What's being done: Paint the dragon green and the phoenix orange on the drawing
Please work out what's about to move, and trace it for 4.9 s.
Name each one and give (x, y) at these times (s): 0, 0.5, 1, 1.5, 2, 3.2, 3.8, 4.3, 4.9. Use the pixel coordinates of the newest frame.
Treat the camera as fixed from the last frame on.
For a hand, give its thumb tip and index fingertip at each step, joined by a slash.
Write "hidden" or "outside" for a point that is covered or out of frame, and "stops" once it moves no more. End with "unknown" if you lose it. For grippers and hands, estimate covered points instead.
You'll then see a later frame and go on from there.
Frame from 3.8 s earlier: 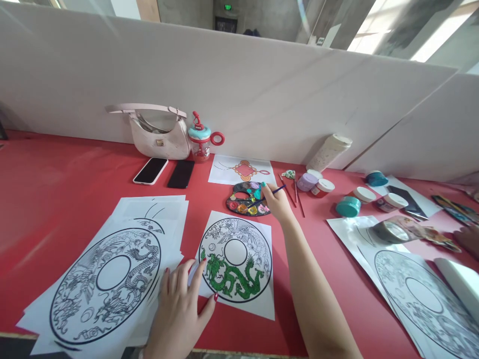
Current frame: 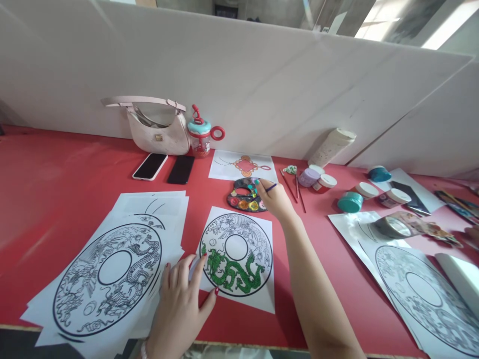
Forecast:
blue-handled paintbrush: (265, 191) (262, 195) (260, 195) (262, 194) (264, 193) (276, 255) (269, 255) stops
left hand: (204, 286)/(206, 258) (205, 286)/(206, 257) (205, 285)/(206, 257) (205, 286)/(206, 257) (205, 286)/(205, 257) (203, 304)/(210, 280) (201, 304)/(208, 284) stops
right hand: (256, 182)/(266, 194) (252, 186)/(262, 196) (252, 186)/(260, 195) (254, 184)/(263, 194) (255, 184)/(265, 195) (263, 242)/(274, 260) (261, 251)/(269, 260) stops

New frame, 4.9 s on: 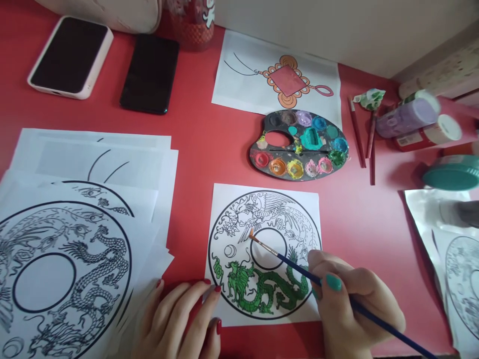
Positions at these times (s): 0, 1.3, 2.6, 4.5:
blue-handled paintbrush: (335, 290) (333, 286) (330, 285) (324, 292)
right hand: (320, 274)/(333, 301) (319, 269)/(331, 293) (319, 275)/(329, 292) (312, 281)/(320, 295)

